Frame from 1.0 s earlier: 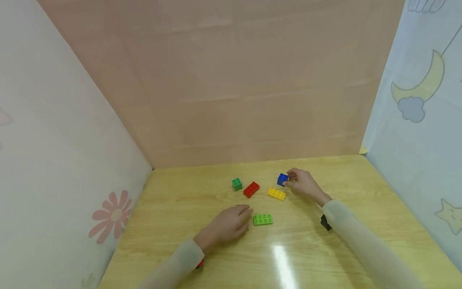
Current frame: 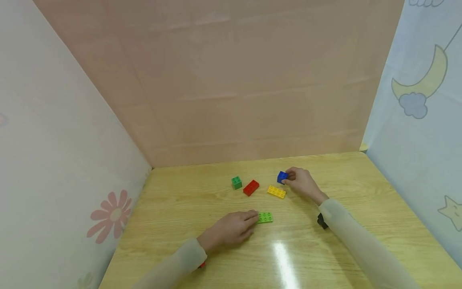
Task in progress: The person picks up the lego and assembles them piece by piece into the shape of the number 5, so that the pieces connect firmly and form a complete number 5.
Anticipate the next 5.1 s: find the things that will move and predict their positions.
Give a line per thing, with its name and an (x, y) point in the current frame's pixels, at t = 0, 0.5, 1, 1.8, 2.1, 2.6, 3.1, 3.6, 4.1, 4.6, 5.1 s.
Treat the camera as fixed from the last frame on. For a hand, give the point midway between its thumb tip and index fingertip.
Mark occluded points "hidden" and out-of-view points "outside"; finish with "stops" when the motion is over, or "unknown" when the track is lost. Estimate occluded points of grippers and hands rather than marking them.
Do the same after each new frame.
blue square lego brick: (282, 177) (282, 177) (282, 176) (280, 179) (280, 181) (278, 185) (276, 191) (272, 198) (269, 206) (267, 210) (267, 213)
right hand: (289, 179) (289, 178) (289, 177) (288, 180) (288, 182) (284, 187) (283, 194) (279, 201) (275, 209) (274, 213) (273, 216)

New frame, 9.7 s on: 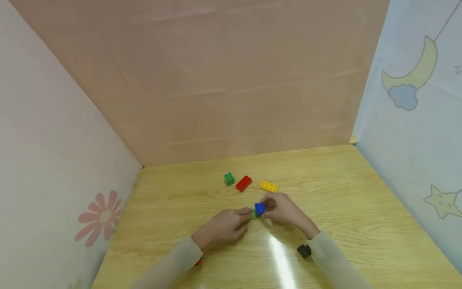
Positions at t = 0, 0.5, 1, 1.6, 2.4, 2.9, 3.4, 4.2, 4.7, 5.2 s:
left hand: (254, 224) (255, 222) (249, 208) (243, 191) (244, 187) (247, 186) stops

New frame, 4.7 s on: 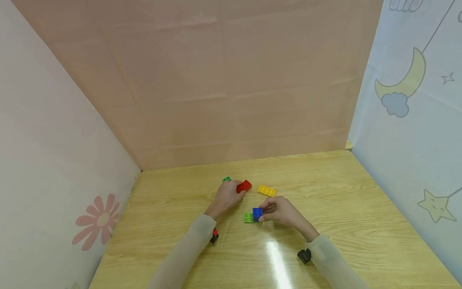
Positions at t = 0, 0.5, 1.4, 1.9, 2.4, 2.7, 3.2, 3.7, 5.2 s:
red rectangular lego brick: (244, 186) (244, 188) (247, 196) (250, 205) (252, 209) stops
left hand: (247, 190) (248, 191) (250, 199) (254, 209) (256, 213) stops

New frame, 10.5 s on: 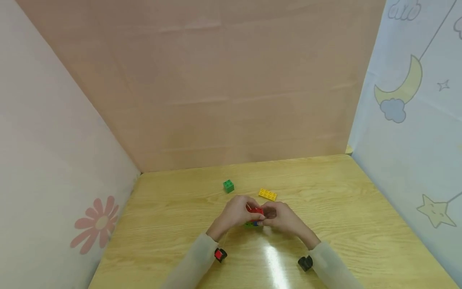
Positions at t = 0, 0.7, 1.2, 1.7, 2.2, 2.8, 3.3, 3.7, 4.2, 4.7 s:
dark green square lego brick: (229, 186) (229, 186) (229, 186) (229, 186) (228, 185) (228, 185) (227, 183) (229, 185) (235, 190) (240, 197)
left hand: (266, 216) (235, 188) (229, 186) (231, 185) (233, 185) (232, 186) (232, 184) (234, 186) (240, 192) (246, 199)

